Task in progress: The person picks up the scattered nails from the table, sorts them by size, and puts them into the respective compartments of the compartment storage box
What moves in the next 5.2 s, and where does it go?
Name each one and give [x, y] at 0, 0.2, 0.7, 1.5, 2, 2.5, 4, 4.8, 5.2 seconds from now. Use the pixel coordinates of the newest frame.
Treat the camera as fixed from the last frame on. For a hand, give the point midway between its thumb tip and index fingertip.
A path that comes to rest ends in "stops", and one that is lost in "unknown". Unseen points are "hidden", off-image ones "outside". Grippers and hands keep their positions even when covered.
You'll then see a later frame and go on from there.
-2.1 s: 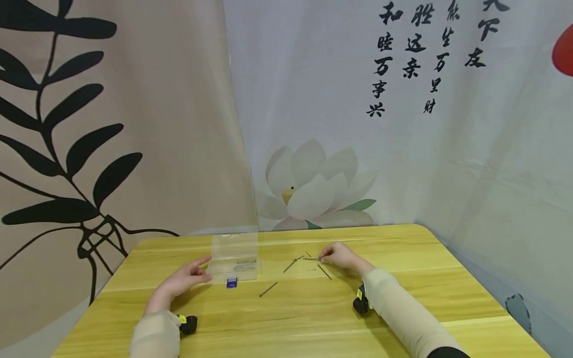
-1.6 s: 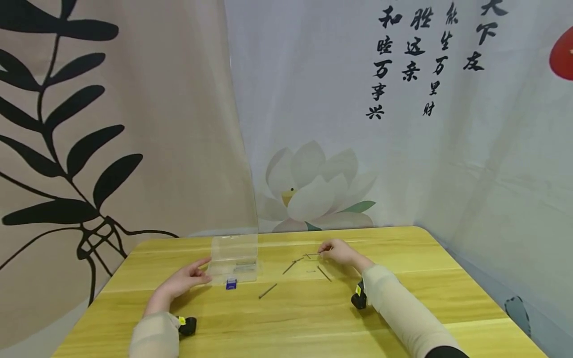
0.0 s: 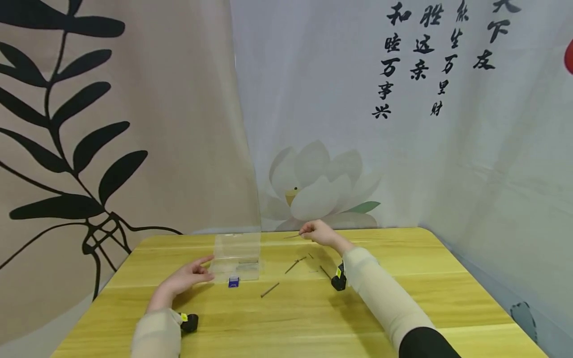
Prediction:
long dark nail: [292, 237] [288, 236] [275, 233] [260, 236] [251, 242] [244, 253] hidden hidden hidden
right hand: [296, 234] [291, 234] [278, 233] [264, 235] [254, 239] [246, 250] [271, 246] [299, 248] [295, 254]

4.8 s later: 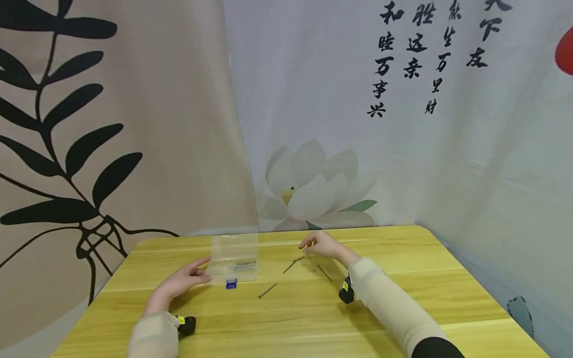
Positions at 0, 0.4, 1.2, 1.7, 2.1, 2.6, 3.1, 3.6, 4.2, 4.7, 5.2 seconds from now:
long dark nail: [289, 266] [289, 266] [289, 267] [289, 267] [288, 266] [289, 251] [280, 240] [269, 241] [250, 250] [238, 257] [235, 261]
right hand: [296, 249] [292, 255] [289, 261] [288, 260] [287, 259] [288, 246] [281, 235] [271, 236] [252, 245] [241, 253] [236, 257]

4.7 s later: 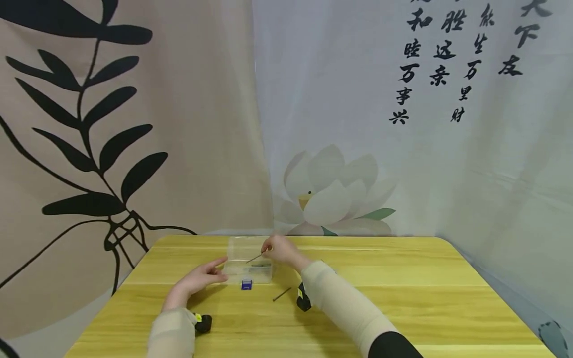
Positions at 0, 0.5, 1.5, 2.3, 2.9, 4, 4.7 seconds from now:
long dark nail: [340, 279] [340, 279] [340, 279] [340, 279] [340, 279] [334, 279] [333, 264]
right hand: [257, 254] [252, 258] [294, 250] [329, 269] [330, 274] [333, 274] [332, 261]

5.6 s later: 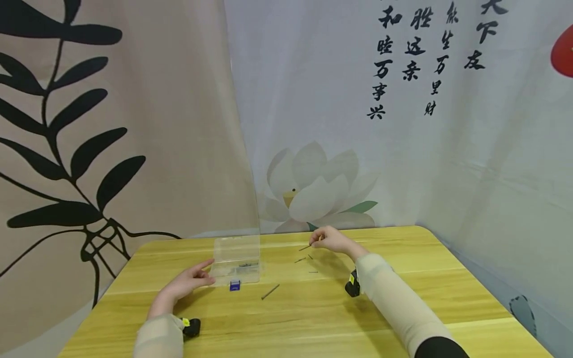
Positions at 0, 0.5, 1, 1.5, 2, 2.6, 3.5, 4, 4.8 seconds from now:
long dark nail: [305, 248] [292, 248] [273, 252] [253, 258] [246, 263] hidden hidden hidden hidden
right hand: [305, 245] [291, 245] [272, 249] [256, 254] [249, 260] [262, 257] [272, 284] [272, 285] [272, 278]

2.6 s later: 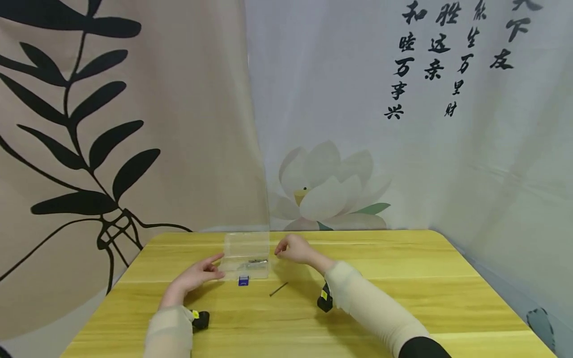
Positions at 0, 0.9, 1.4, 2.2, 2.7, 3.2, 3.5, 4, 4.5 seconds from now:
long dark nail: [278, 288] [278, 288] [279, 290] [276, 282] [281, 278] [287, 259] [288, 252] [284, 246] [271, 248]
right hand: [271, 255] [281, 283] [281, 283] [281, 276] [284, 268] [289, 250] [290, 243] [285, 238] [272, 240]

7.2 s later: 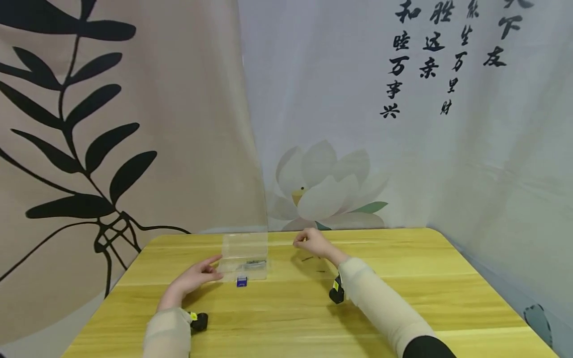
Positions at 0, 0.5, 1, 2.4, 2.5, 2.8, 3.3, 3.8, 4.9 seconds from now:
small thin nail: [321, 271] [321, 271] [321, 271] [321, 272] [321, 270] [319, 264] [312, 253] [300, 250] [267, 257]
right hand: [289, 244] [308, 256] [318, 266] [318, 271] [317, 269] [315, 262] [307, 250] [296, 247] [263, 255]

